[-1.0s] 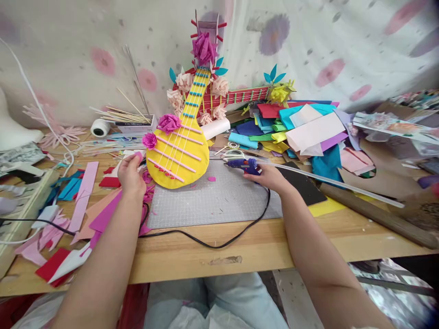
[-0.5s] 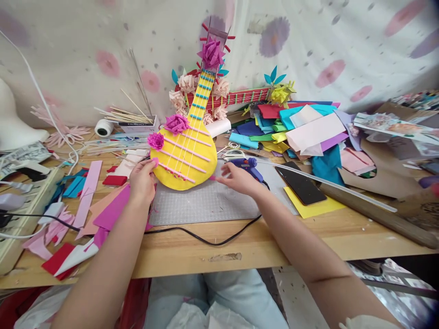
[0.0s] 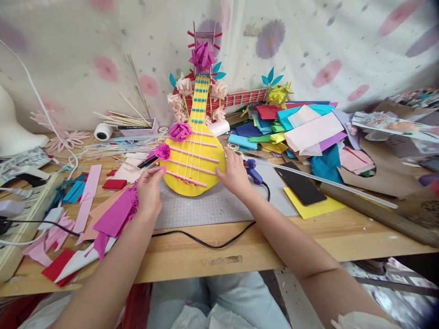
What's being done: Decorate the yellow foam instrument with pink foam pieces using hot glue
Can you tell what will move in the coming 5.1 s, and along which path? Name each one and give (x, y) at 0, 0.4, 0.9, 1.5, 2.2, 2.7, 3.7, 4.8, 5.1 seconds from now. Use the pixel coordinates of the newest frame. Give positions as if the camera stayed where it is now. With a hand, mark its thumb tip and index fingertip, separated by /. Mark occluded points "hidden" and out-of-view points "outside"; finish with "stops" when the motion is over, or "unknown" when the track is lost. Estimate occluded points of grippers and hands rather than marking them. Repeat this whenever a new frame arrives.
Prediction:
yellow foam instrument: (195, 146) (197, 145) (197, 145) (197, 145) (197, 145) (197, 145) (197, 145) (194, 146) (185, 142)
small pink foam piece: (163, 169) (174, 166) (179, 160) (170, 154) (169, 154) (170, 152) (171, 152) hidden hidden
left hand: (166, 169)/(161, 169) (175, 167)/(170, 167) (174, 160)/(159, 141) (168, 154)/(153, 137) (169, 153)/(155, 138) (169, 153)/(156, 138) (171, 157)/(164, 137) (206, 189)/(204, 172) (201, 183)/(199, 168)
right hand: (219, 167)/(223, 150) (173, 168)/(179, 166) (179, 158)/(185, 153) (169, 154)/(178, 142) (166, 152)/(179, 140) (169, 151)/(176, 149) (170, 150)/(176, 144) (217, 168)/(220, 172) unknown

